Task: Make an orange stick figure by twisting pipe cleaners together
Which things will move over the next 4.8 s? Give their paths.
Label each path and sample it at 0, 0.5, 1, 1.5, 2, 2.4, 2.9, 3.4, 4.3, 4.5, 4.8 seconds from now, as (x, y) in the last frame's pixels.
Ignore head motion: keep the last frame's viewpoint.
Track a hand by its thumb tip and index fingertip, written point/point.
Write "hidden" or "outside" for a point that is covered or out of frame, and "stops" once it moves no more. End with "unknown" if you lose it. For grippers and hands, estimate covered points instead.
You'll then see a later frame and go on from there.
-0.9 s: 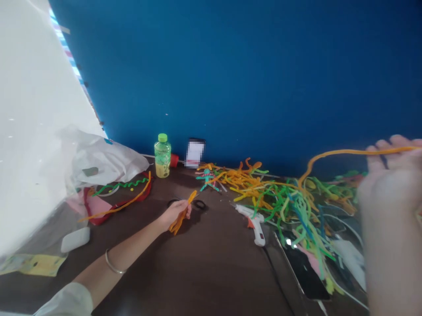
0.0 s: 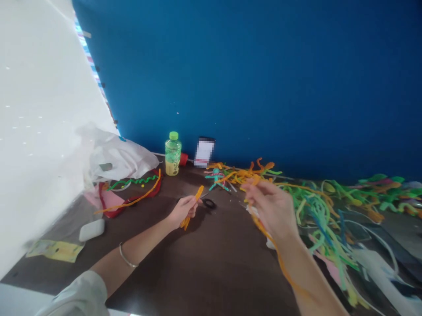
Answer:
folded orange pipe cleaner bundle: (193, 207) (198, 201) (204, 204) (205, 206) (203, 212) (200, 216) (200, 216) (199, 216) (207, 210) (205, 208) (204, 206)
long orange pipe cleaner: (272, 241) (237, 235) (237, 242) hidden hidden hidden hidden (239, 241) (240, 234) (238, 228) (236, 227)
left hand: (197, 197)/(200, 203) (199, 201)/(200, 208) (202, 208)/(203, 215) (203, 207)/(202, 217) (205, 207)/(200, 217) (204, 204)/(197, 217) (203, 205)/(192, 216) (205, 202)/(197, 216) (204, 214)/(206, 218) (203, 212)/(206, 211) (203, 209)/(203, 211)
right hand: (249, 186)/(246, 183) (205, 208)/(203, 209) (206, 207)/(208, 205) (206, 210)/(206, 209) (206, 212)/(207, 211) (205, 212)/(206, 212) (205, 211)/(205, 207) (206, 211)/(204, 212) (209, 212)/(207, 215) (208, 212)/(204, 213) (206, 213)/(203, 208)

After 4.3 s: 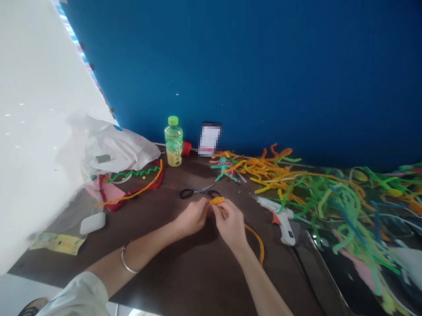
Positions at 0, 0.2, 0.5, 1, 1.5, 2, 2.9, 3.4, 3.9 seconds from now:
folded orange pipe cleaner bundle: (212, 203) (210, 201) (209, 198) (207, 201) (203, 208) (201, 210) (204, 209) stops
long orange pipe cleaner: (251, 230) (248, 224) (246, 223) (249, 223) (246, 209) (247, 208) (248, 212) stops
left hand: (209, 207)/(212, 211) (208, 206)/(211, 204) (208, 202)/(209, 204) (209, 198)/(208, 204) (209, 200)/(207, 204) (209, 201)/(207, 205) (210, 203)/(211, 210) (211, 203)/(213, 199) (210, 200)/(212, 199)
right hand: (215, 205)/(213, 209) (214, 206)/(209, 206) (212, 207)/(208, 201) (218, 204)/(214, 202) (215, 204)/(212, 203) (212, 205)/(211, 205) stops

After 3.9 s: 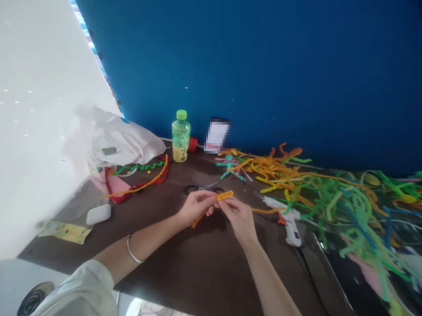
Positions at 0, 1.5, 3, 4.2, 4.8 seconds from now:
folded orange pipe cleaner bundle: (210, 205) (222, 199) (202, 201) (207, 213) (207, 211)
long orange pipe cleaner: (255, 211) (255, 214) (247, 229) (226, 241) (226, 240)
left hand: (217, 197)/(219, 196) (216, 202)/(220, 202) (209, 187)/(207, 199) (217, 197)/(212, 208) (216, 195)/(212, 206)
right hand: (220, 201)/(217, 205) (221, 201)/(220, 209) (218, 201)/(218, 199) (228, 194)/(218, 200) (225, 196)/(221, 200)

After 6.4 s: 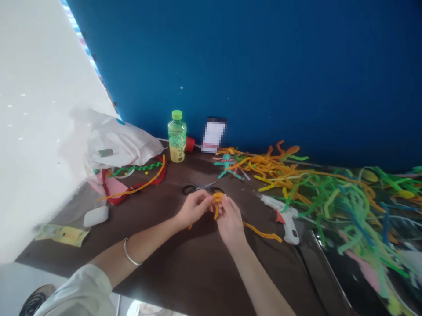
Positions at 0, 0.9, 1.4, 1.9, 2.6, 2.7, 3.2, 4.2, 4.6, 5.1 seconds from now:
folded orange pipe cleaner bundle: (209, 203) (203, 207) (200, 214) (199, 215) (204, 205) (207, 199) (212, 197) (214, 202) (216, 206) (216, 209)
long orange pipe cleaner: (245, 225) (250, 230) (217, 240) (210, 245) (214, 242) (215, 242) (219, 243) (221, 244) stops
left hand: (213, 197)/(210, 204) (213, 195)/(209, 204) (215, 199)/(213, 211) (213, 197)/(203, 210) (210, 191)/(210, 201) (209, 192)/(208, 199) (209, 201)/(214, 197) (211, 203)/(216, 201) (211, 208)/(219, 204) (210, 211)/(220, 207)

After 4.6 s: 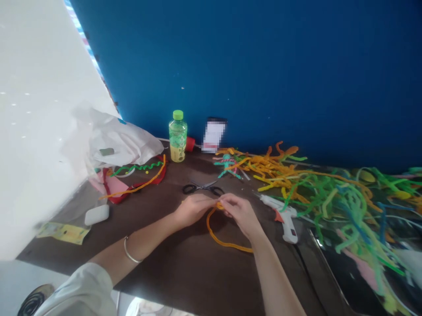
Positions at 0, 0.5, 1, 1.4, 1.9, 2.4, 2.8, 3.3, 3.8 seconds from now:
folded orange pipe cleaner bundle: (216, 205) (216, 208) (216, 204) (216, 196) (213, 199) (212, 201) (203, 205) (203, 206) (203, 209)
long orange pipe cleaner: (220, 243) (220, 244) (219, 244) (216, 241) (213, 241) (212, 242) (212, 243) (213, 245) (213, 249)
left hand: (211, 207)/(219, 203) (211, 210)/(220, 206) (210, 208)/(217, 203) (212, 206)/(218, 199) (216, 198)/(213, 199) (217, 197)/(213, 200) (210, 191)/(209, 197) (214, 198)/(211, 201) (215, 199)/(211, 205)

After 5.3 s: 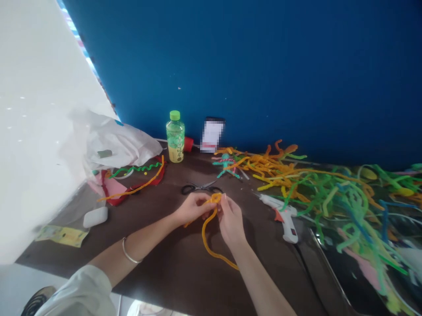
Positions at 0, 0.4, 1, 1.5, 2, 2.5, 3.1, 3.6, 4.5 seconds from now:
folded orange pipe cleaner bundle: (206, 205) (205, 205) (203, 207) (203, 210) (198, 198) (198, 199) (201, 203) (210, 203) (203, 194)
long orange pipe cleaner: (212, 253) (211, 248) (211, 246) (209, 247) (216, 232) (244, 238) (269, 258) (260, 231) (261, 263)
left hand: (215, 204)/(213, 207) (214, 201)/(211, 210) (213, 198)/(210, 201) (215, 201)/(209, 207) (205, 188)/(203, 193) (203, 187)/(203, 195) (208, 196)/(204, 201) (205, 206)/(208, 209) (205, 190)/(203, 194)
right hand: (222, 195)/(218, 202) (217, 198)/(217, 200) (221, 197)/(222, 203) (222, 196)/(222, 202) (210, 200)/(214, 199) (212, 200)/(210, 199) (218, 200)/(216, 200) (223, 201)/(218, 200) (212, 201)/(210, 199)

